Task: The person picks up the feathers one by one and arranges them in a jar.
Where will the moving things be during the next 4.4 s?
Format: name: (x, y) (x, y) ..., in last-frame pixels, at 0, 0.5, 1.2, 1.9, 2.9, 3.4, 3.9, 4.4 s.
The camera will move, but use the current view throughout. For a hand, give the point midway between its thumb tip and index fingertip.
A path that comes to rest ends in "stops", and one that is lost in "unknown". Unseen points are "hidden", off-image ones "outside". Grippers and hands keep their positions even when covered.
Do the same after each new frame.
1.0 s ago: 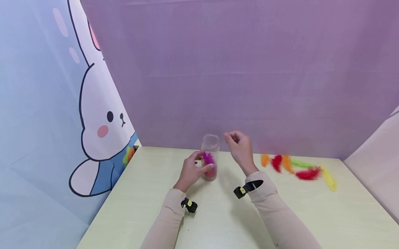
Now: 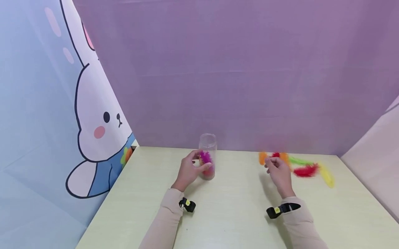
yellow feather: (327, 175) (327, 175) (327, 175) (324, 173) (323, 161) (317, 146) (301, 145) (294, 148)
right hand: (265, 160) (297, 161) (327, 179) (331, 187) (330, 167) (324, 156) (315, 152) (309, 152)

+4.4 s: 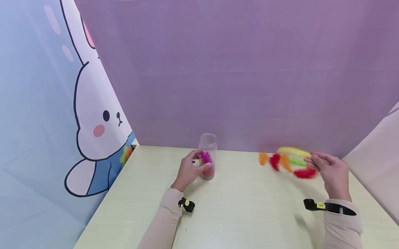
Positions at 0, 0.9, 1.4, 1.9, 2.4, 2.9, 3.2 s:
yellow feather: (294, 151) (279, 149) (275, 150) (269, 149) (261, 148) (248, 140) (241, 134)
right hand: (310, 154) (299, 152) (291, 149) (284, 148) (278, 146) (266, 136) (258, 129)

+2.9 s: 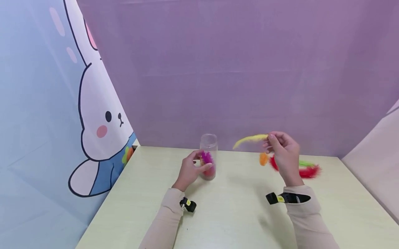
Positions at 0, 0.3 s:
yellow feather: (250, 139) (243, 132)
right hand: (267, 135) (259, 128)

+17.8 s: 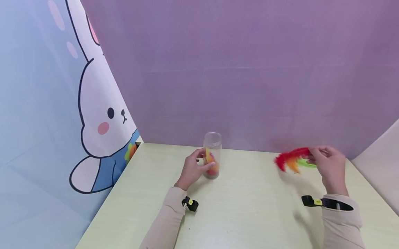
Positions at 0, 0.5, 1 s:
long red feather: (294, 154) (283, 151) (275, 147)
right hand: (309, 148) (297, 145) (288, 145)

